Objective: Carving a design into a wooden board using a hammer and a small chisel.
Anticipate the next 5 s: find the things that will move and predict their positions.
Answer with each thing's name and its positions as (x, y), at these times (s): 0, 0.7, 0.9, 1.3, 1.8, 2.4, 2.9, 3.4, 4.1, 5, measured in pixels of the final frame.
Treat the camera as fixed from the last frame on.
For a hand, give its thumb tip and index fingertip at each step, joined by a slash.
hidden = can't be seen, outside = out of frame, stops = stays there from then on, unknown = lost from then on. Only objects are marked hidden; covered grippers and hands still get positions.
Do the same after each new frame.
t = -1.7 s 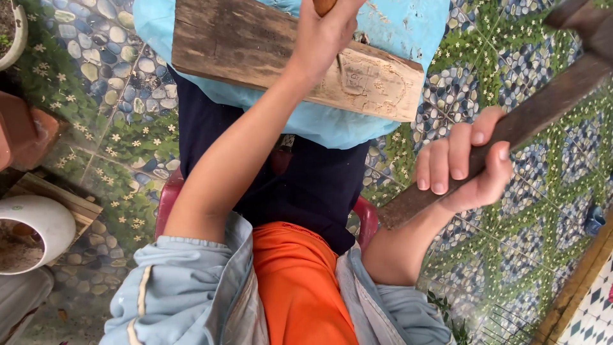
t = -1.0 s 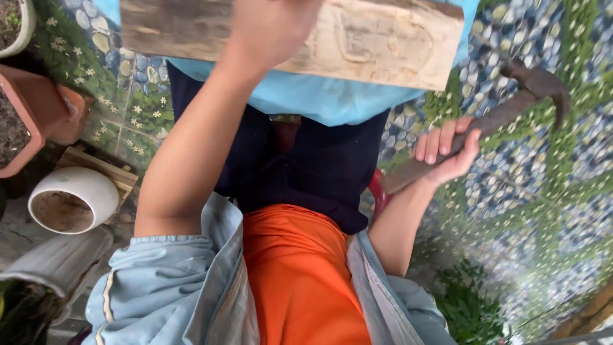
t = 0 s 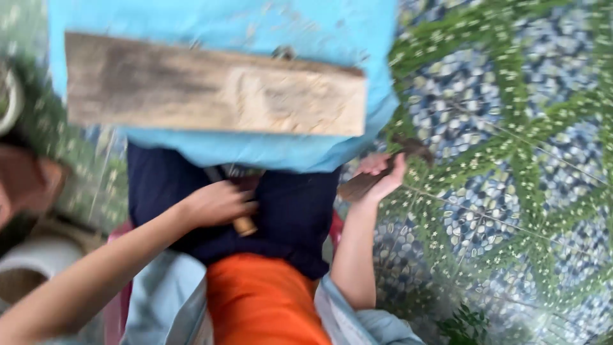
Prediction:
claw hammer: (385, 169) (378, 165) (381, 164) (388, 167) (381, 159) (371, 165) (373, 165) (400, 157) (357, 177) (352, 179)
small chisel with wooden handle: (233, 206) (165, 205) (179, 200) (176, 192) (187, 181) (177, 218) (229, 222) (243, 189) (244, 187) (241, 181)
left hand: (238, 215)/(247, 209) (186, 230)/(203, 198) (201, 220)/(209, 192) (200, 203)/(211, 188) (210, 180)/(208, 173) (207, 227)/(206, 203) (251, 224)/(240, 222) (248, 199)/(245, 198) (255, 190)/(246, 192) (249, 189)/(242, 185)
right hand: (403, 153)/(387, 158) (392, 155)/(380, 159) (392, 153)/(379, 158) (396, 155)/(384, 159) (387, 148)/(378, 155) (373, 155)/(372, 161) (373, 154)/(372, 161) (398, 148)/(390, 155) (360, 149)/(359, 155) (364, 150)/(360, 157)

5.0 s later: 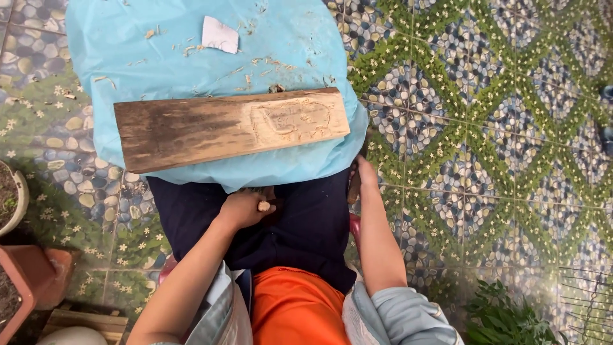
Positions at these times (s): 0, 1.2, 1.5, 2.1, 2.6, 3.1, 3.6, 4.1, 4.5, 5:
claw hammer: (353, 184) (466, 286) (447, 301) (409, 166) (373, 139) (366, 142) (362, 146) (362, 145) (377, 169) (406, 167)
small chisel with wooden handle: (263, 204) (267, 204) (268, 207) (270, 206) (158, 237) (130, 199) (113, 186) (107, 186) (282, 185) (333, 117)
left hand: (274, 208)/(264, 209) (280, 210)/(270, 209) (281, 208)/(269, 210) (283, 207)/(270, 214) (167, 209)/(169, 205) (138, 174)/(130, 163) (119, 161)/(108, 144) (117, 162)/(100, 150) (306, 171)/(283, 174) (363, 111)/(351, 113)
right hand: (356, 157)/(354, 163) (519, 269)/(534, 233) (536, 314)/(555, 299) (393, 171)/(387, 178) (354, 140)/(355, 120) (349, 143)/(348, 122) (345, 151)/(344, 128) (343, 154)/(342, 131) (366, 179)/(360, 182) (396, 174)/(389, 176)

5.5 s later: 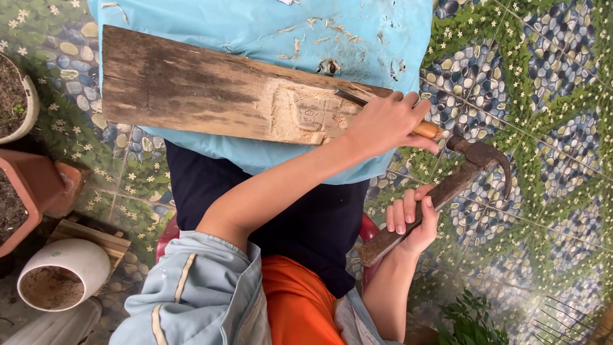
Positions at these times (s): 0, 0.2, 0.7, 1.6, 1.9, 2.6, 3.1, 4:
claw hammer: (443, 194) (445, 193) (448, 195) (448, 204) (439, 198) (435, 195) (428, 201) (424, 201)
small chisel with wooden handle: (393, 115) (393, 107) (397, 118) (389, 110) (388, 108) (384, 104) (374, 107) (373, 106)
left hand: (438, 148)/(414, 117) (436, 125)/(417, 109) (440, 134)/(424, 125) (405, 126)/(403, 117) (402, 125)/(398, 117) (400, 119)/(395, 113) (390, 114)/(383, 119) (387, 112)/(384, 117)
right hand: (429, 199)/(419, 198) (431, 199)/(421, 198) (436, 201)/(425, 200) (441, 210)/(423, 211) (434, 204)/(417, 206) (427, 199)/(419, 205) (423, 199)/(415, 203) (417, 197)/(409, 204)

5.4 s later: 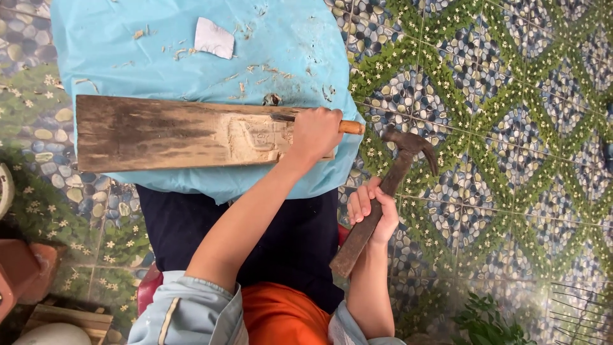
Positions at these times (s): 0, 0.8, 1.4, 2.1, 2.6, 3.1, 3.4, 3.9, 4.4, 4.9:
claw hammer: (385, 192) (383, 184) (377, 187) (375, 192) (459, 183) (380, 181) (388, 178) (387, 178) (383, 181) (383, 180)
right hand: (377, 189)/(372, 197) (374, 188)/(369, 196) (373, 189)/(368, 197) (370, 189)/(365, 196) (443, 185)/(430, 192) (376, 182)/(371, 190) stops

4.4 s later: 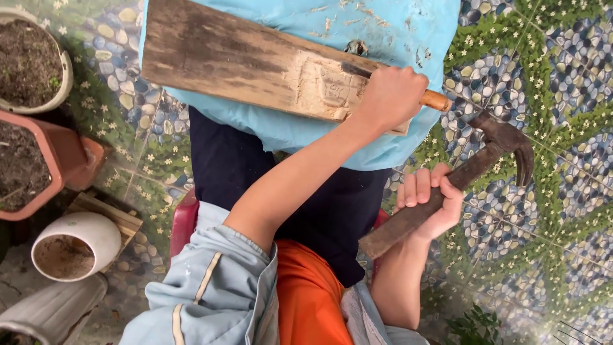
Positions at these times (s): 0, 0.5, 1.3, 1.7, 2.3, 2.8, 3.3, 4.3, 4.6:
claw hammer: (458, 180) (457, 179) (450, 176) (448, 177) (447, 176) (441, 175) (449, 175) (443, 171) (450, 176)
left hand: (410, 95)/(409, 97) (416, 93)/(413, 93) (413, 84)/(413, 92) (417, 82)/(415, 91) (413, 85)/(414, 91) (415, 80)/(412, 88) (420, 89)/(420, 90) (413, 90)/(410, 93) (416, 96)/(419, 91)
right hand: (444, 181)/(435, 187) (445, 181)/(435, 186) (437, 180)/(430, 186) (430, 181)/(424, 187) (435, 181)/(426, 186) (427, 180)/(420, 186) (439, 178)/(431, 183) (431, 174)/(423, 178) (441, 177)/(433, 181)

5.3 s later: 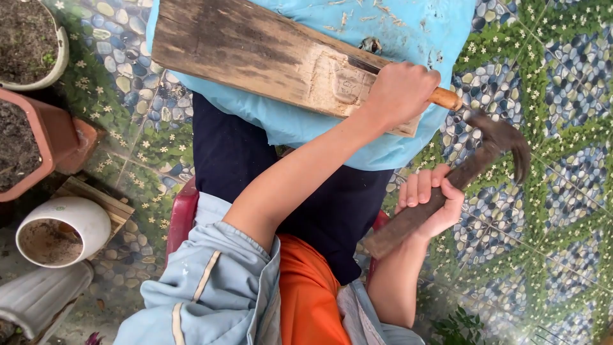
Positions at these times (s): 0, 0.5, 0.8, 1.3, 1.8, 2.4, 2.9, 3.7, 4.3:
claw hammer: (456, 182) (459, 181) (463, 184) (458, 178) (454, 176) (445, 175) (446, 175) (457, 175) (456, 175)
right hand: (443, 181)/(433, 186) (442, 182)/(434, 185) (448, 182)/(439, 188) (440, 180)/(432, 184) (436, 179)/(429, 184) (429, 179)/(422, 184) (430, 178)/(422, 182) (439, 179)/(431, 183) (441, 179)/(434, 184)

